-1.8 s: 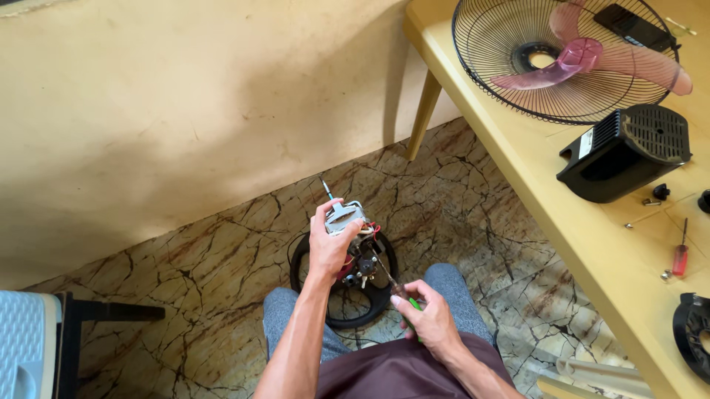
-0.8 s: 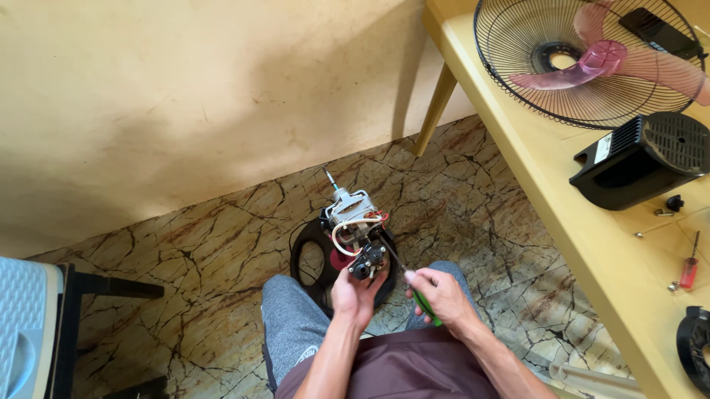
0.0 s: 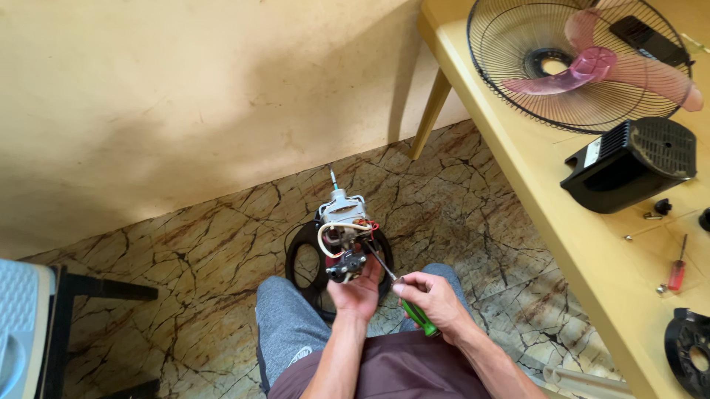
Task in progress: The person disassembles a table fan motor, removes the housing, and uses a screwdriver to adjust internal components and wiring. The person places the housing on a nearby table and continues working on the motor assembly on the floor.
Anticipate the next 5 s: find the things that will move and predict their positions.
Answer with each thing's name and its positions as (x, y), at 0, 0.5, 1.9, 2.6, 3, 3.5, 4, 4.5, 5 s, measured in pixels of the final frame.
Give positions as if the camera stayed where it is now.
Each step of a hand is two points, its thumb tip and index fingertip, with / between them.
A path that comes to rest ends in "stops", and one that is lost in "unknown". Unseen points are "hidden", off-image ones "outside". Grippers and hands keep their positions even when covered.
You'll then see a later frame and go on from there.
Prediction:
left hand: (339, 259)/(353, 247) (378, 255)/(385, 245) (356, 245)/(363, 235) stops
right hand: (399, 288)/(395, 288) (406, 284)/(395, 287) (394, 290)/(390, 297) (394, 288)/(388, 295) (388, 289)/(394, 298) (394, 293)/(390, 292) (391, 283)/(386, 298) stops

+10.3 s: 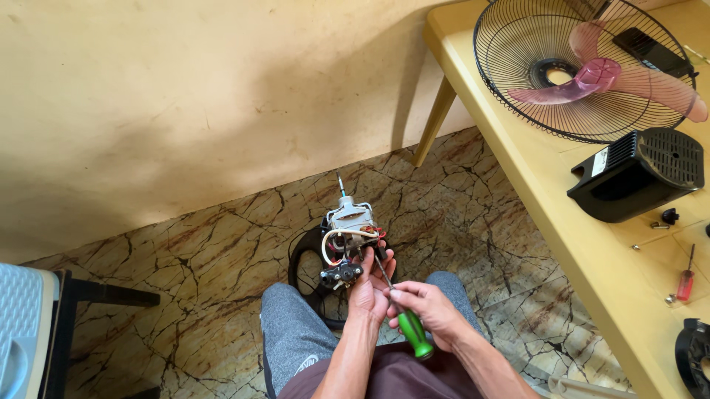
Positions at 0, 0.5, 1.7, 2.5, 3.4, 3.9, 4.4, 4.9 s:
green-handled screwdriver: (402, 311) (404, 312) (402, 311) (406, 315) (410, 316) (415, 318) (426, 293) (399, 263)
small black capacitor: (379, 253) (380, 252) (379, 252) (381, 257) (381, 261) (381, 265) (377, 267) (376, 271)
left hand: (369, 251)/(371, 244) (369, 252)/(371, 245) (370, 251)/(370, 245) (371, 256)/(371, 248) (371, 259)/(370, 252) (372, 261)/(369, 251) (369, 262)/(367, 254) (366, 266)/(363, 256)
right hand: (396, 292)/(387, 295) (396, 286)/(387, 299) (393, 295)/(388, 295) (397, 300)/(389, 294) (403, 301)/(395, 296) (406, 303)/(397, 297) (403, 288)/(401, 281) (377, 261)/(382, 252)

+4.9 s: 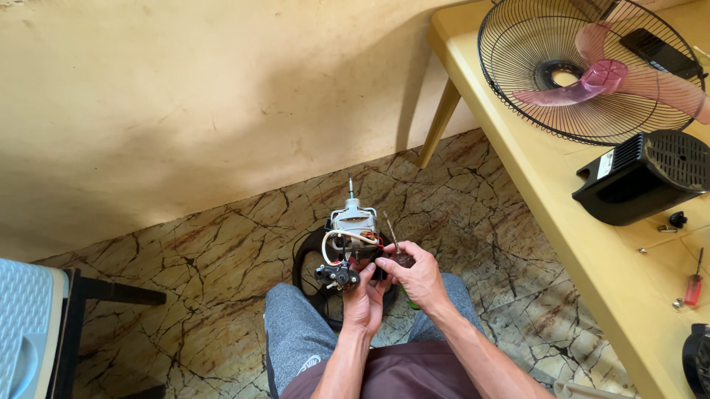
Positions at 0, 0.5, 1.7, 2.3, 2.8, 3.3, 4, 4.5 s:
green-handled screwdriver: (403, 264) (406, 264) (403, 285) (403, 285) (406, 283) (408, 283) (415, 281) (450, 288)
small black capacitor: (379, 272) (382, 274) (383, 276) (383, 277) (383, 277) (387, 277) (397, 278) hidden
left hand: (370, 267)/(367, 257) (373, 268)/(370, 261) (372, 266)/(372, 262) (373, 268)/(375, 265) (372, 271)/(373, 263) (375, 269)/(376, 264) (372, 273)/(378, 270) (390, 278)/(388, 277)
right hand: (381, 262)/(385, 252) (385, 262)/(392, 262) (382, 279)/(381, 266) (381, 277)/(380, 268) (383, 280)/(382, 269) (385, 278)/(383, 267) (393, 277)/(394, 264) (430, 277)/(429, 273)

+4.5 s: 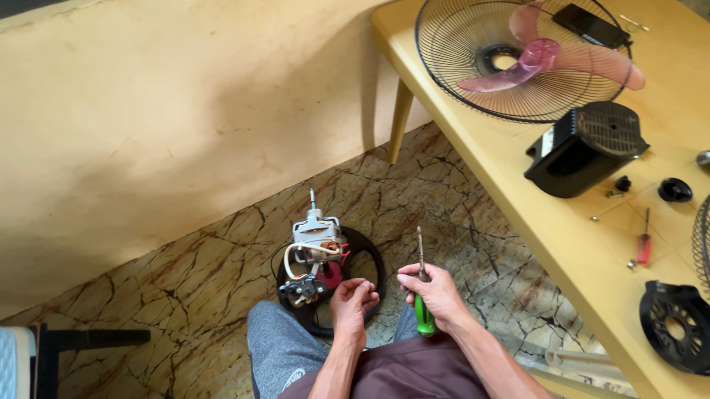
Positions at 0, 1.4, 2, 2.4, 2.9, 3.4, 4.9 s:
green-handled screwdriver: (423, 285) (611, 256) (614, 254) (624, 252) (622, 249) (619, 250) (461, 293)
small black capacitor: hidden (590, 242) (617, 226) (628, 225) (620, 229) stops
left hand: (365, 283)/(363, 281) (569, 248)/(578, 226) (581, 248)/(602, 209) (585, 242)/(604, 203) (577, 242)/(590, 208) (569, 244)/(581, 210) (397, 276)/(396, 275)
right hand: (401, 277)/(401, 273) (594, 247)/(597, 237) (603, 241)/(620, 228) (616, 240)/(633, 227) (613, 238)/(624, 225) (605, 238)/(609, 230) (444, 275)/(444, 271)

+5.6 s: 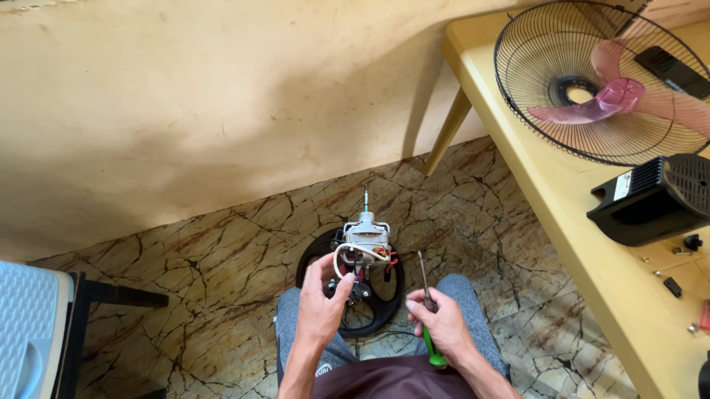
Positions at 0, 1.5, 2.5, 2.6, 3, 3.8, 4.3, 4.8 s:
green-handled screwdriver: (430, 311) (431, 315) (417, 318) (419, 318) (429, 312) (433, 302) (420, 285) (420, 284)
left hand: (349, 275)/(336, 255) (337, 275)/(333, 263) (345, 298)/(346, 280) (354, 299)/(354, 283) (361, 292)/(364, 280) (366, 282)/(383, 278) (367, 286)/(379, 279) (361, 286)/(373, 275)
right hand: (410, 304)/(408, 301) (420, 309)/(416, 295) (413, 332)/(400, 304) (414, 329)/(402, 299) (423, 322)/(420, 294) (427, 306)/(424, 290) (403, 289)/(411, 272) (400, 289)/(408, 271)

